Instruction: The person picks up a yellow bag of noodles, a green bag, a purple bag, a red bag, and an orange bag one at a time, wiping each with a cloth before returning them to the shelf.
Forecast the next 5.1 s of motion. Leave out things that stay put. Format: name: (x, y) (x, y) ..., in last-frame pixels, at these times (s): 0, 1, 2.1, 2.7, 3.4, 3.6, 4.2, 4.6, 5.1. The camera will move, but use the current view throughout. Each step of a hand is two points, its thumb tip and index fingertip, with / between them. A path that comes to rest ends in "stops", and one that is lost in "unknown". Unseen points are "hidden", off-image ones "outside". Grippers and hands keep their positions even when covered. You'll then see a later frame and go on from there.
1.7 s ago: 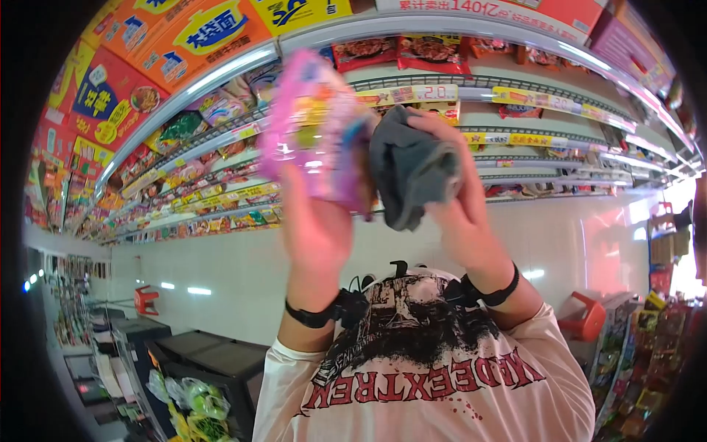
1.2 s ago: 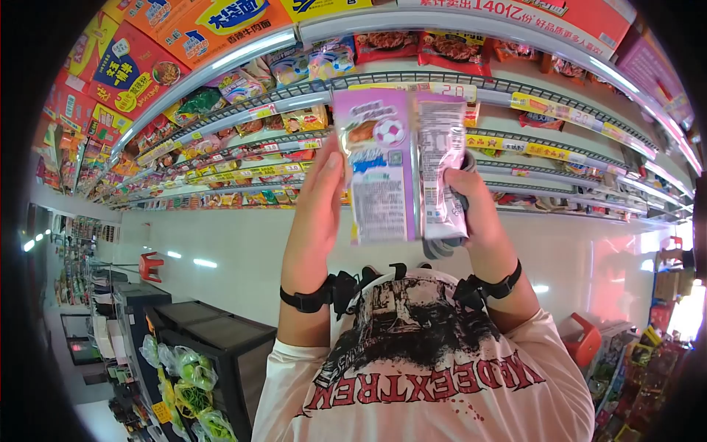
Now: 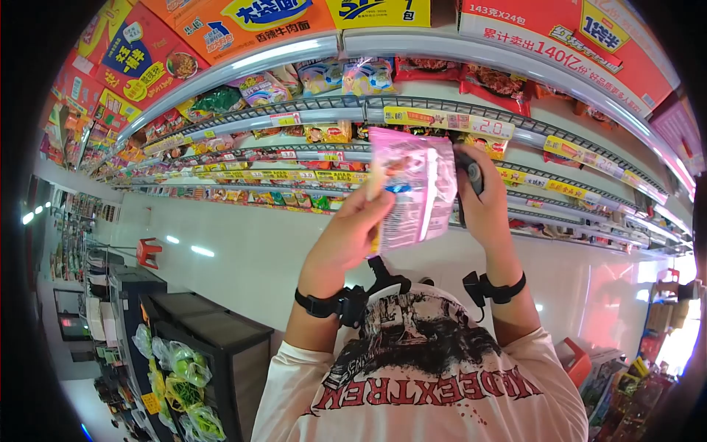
dark gray cloth: (468, 177) (335, 140) (363, 135) (369, 103) (379, 123) (352, 150) (369, 133) (409, 175) (514, 178)
purple noodle bag: (411, 188) (297, 125) (292, 81) (308, 82) stops
blue noodle bag: (368, 76) (368, 76) (368, 76) (361, 83) (370, 97) (353, 113) (342, 140) (397, 193) (405, 220)
left hand: (388, 186)/(396, 167) (278, 141)/(282, 141) (295, 78)/(284, 76) (282, 98)/(280, 93) (325, 122)/(339, 115) (312, 117)/(330, 111) (292, 122)/(319, 107) (352, 180)/(381, 158) (346, 208)/(383, 178)
right hand: (461, 175)/(460, 150) (313, 134)/(324, 125) (356, 130)/(360, 118) (360, 101)/(367, 81) (378, 113)/(380, 102) (352, 147)/(351, 130) (366, 142)/(362, 111) (401, 190)/(398, 164) (507, 178)/(519, 151)

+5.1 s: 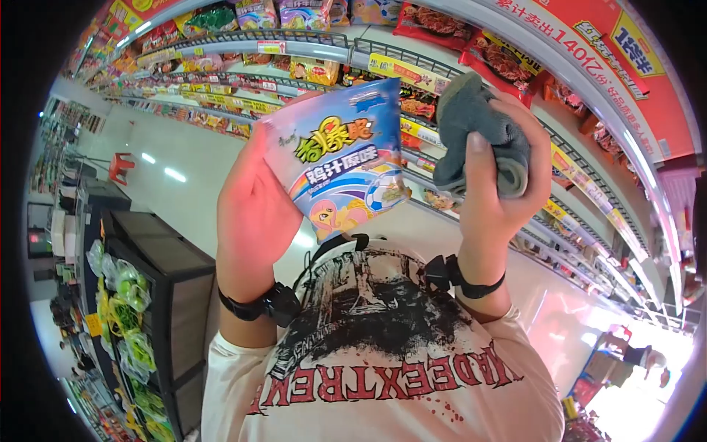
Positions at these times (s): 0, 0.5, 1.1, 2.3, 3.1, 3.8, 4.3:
dark gray cloth: (481, 138) (343, 230) (397, 216) (395, 142) (396, 162) (383, 117) (254, 97)
blue noodle bag: (339, 158) (326, 135) (310, 138) (321, 81) (406, 94) (296, 118) (258, 67)
left hand: (262, 121)/(320, 100) (254, 116)/(310, 81) (225, 114)/(267, 88) (314, 109)/(300, 79) (376, 143)/(382, 109) (253, 130)/(280, 122) (213, 85)/(243, 71)
right hand: (471, 136)/(494, 106) (344, 244)/(329, 235) (378, 191)/(381, 167) (377, 142)/(402, 112) (377, 142)/(406, 102) (381, 102)/(386, 81) (232, 138)/(211, 126)

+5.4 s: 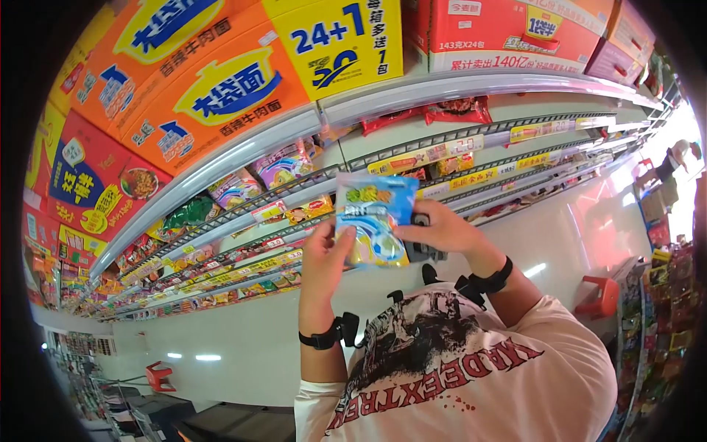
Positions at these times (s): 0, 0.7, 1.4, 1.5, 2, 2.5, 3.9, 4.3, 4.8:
dark gray cloth: (424, 238) (522, 191) (518, 177) (520, 181) (498, 204) (456, 299) (492, 330) (487, 327) (478, 324)
blue noodle bag: (374, 219) (331, 152) (333, 141) (334, 140) (335, 131) stops
red noodle bag with yellow label: (392, 119) (393, 124) (393, 128) (393, 129) (391, 170) (409, 308) (438, 312) (428, 296) (423, 287)
left hand: (349, 227)/(350, 216) (318, 138)/(294, 130) (359, 119)/(343, 108) (349, 117)/(338, 111) (359, 202)/(365, 210) (370, 331)/(367, 336) (387, 345)/(388, 353) (364, 349)/(368, 353) (363, 346)/(359, 359)
right hand: (397, 236)/(391, 217) (516, 187)/(504, 174) (513, 176)/(499, 164) (515, 180)/(502, 168) (492, 179)/(477, 183) (441, 311)/(426, 284) (474, 327)/(470, 300) (470, 320)/(464, 293) (462, 311)/(454, 286)

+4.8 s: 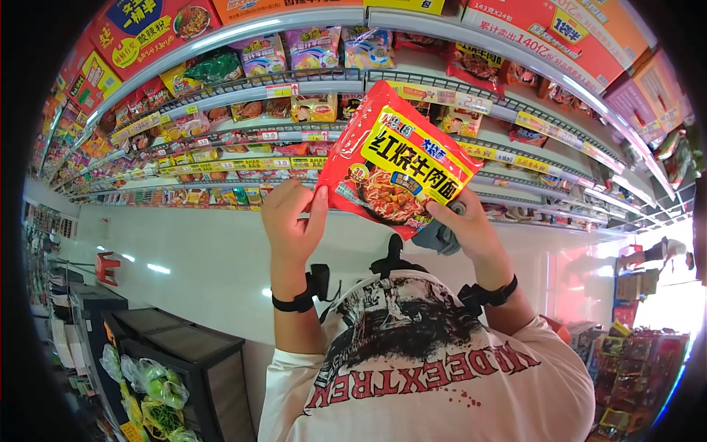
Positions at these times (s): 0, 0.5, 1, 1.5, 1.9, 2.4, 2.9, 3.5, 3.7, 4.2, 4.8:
dark gray cloth: (440, 230) (430, 234) (437, 237) (443, 245) (480, 261) (524, 219) (601, 238) (628, 264) (625, 257) (594, 255) (523, 215)
red noodle bag with yellow label: (398, 162) (389, 162) (400, 165) (413, 175) (430, 184) (536, 202) (574, 247) (591, 248) (599, 267) (571, 216) (499, 173)
left hand: (320, 187)/(309, 205) (304, 173)/(327, 139) (313, 169)/(342, 151) (335, 165)/(371, 152) (366, 164)/(401, 152) (497, 198)/(511, 191) (558, 219)/(566, 214) (584, 234)/(589, 224) (597, 244)/(603, 237) (557, 213)/(564, 193) (448, 175)/(472, 149)
right hand: (428, 204)/(427, 183) (421, 202)/(419, 189) (427, 207)/(425, 190) (433, 219)/(430, 204) (473, 250)/(472, 244) (513, 242)/(528, 218) (603, 239)/(609, 225) (633, 263)/(637, 249) (624, 262)/(633, 250) (599, 249)/(599, 237) (520, 219)/(529, 198)

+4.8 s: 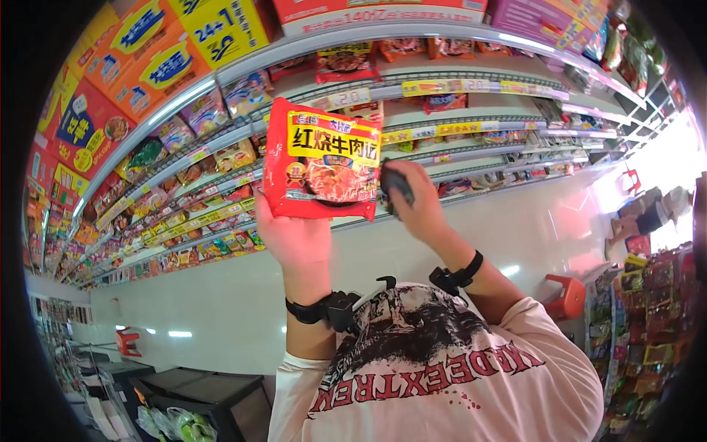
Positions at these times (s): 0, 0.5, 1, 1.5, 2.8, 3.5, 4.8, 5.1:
dark gray cloth: (394, 188) (291, 202) (322, 224) (362, 157) (486, 156) (512, 228) (587, 276) (593, 270)
red noodle bag with yellow label: (325, 161) (279, 184) (280, 177) (317, 143) (279, 92) (288, 79) stops
red noodle bag with yellow label: (346, 62) (346, 62) (346, 62) (346, 62) (346, 62) (350, 63) (558, 238) (567, 236)
left hand: (258, 189)/(280, 156) (218, 208)/(251, 175) (215, 187)/(236, 166) (287, 140)/(287, 129) (275, 73)/(265, 66) (315, 47)/(310, 43) (530, 198)/(534, 207) (540, 211)/(538, 215)
right hand: (396, 193)/(392, 167) (296, 214)/(287, 192) (303, 204)/(299, 194) (344, 149)/(344, 145) (490, 137)/(486, 142) (525, 206)/(517, 208) (585, 247)/(575, 237) (591, 245)/(582, 237)

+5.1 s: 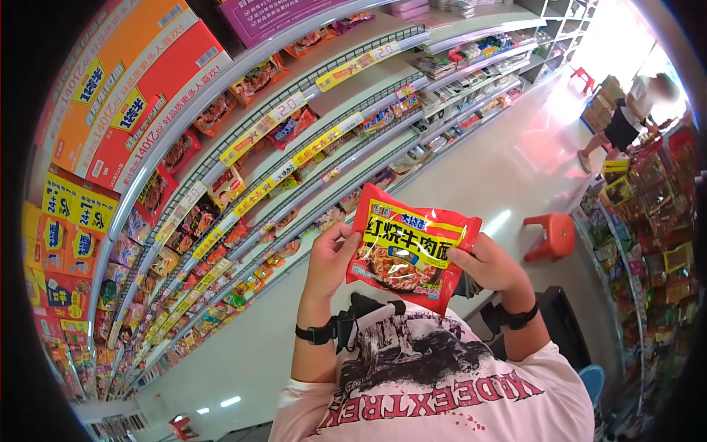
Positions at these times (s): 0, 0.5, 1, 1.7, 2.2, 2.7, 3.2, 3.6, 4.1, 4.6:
dark gray cloth: (468, 283) (430, 246) (365, 220) (317, 159) (274, 119) (282, 102) (326, 127) (270, 128) (316, 116) (325, 138)
red noodle bag with yellow label: (411, 249) (370, 220) (316, 205) (259, 172) (265, 157) (277, 149) (271, 139) (273, 136) (257, 132) (266, 151)
left hand: (358, 235)/(357, 241) (316, 216)/(310, 212) (256, 186)/(271, 179) (233, 174)/(242, 168) (243, 154)/(254, 150) (243, 143)/(257, 137) (226, 144)/(239, 134) (238, 133)/(253, 126) (217, 146)/(232, 132) (225, 149)/(236, 138)
right hand: (450, 251)/(438, 241) (410, 215)/(407, 215) (342, 192)/(340, 188) (314, 140)/(314, 140) (277, 134)/(269, 120) (292, 119)/(278, 98) (330, 132)/(315, 119) (278, 144)/(260, 127) (321, 126)/(314, 118) (327, 135)/(317, 130)

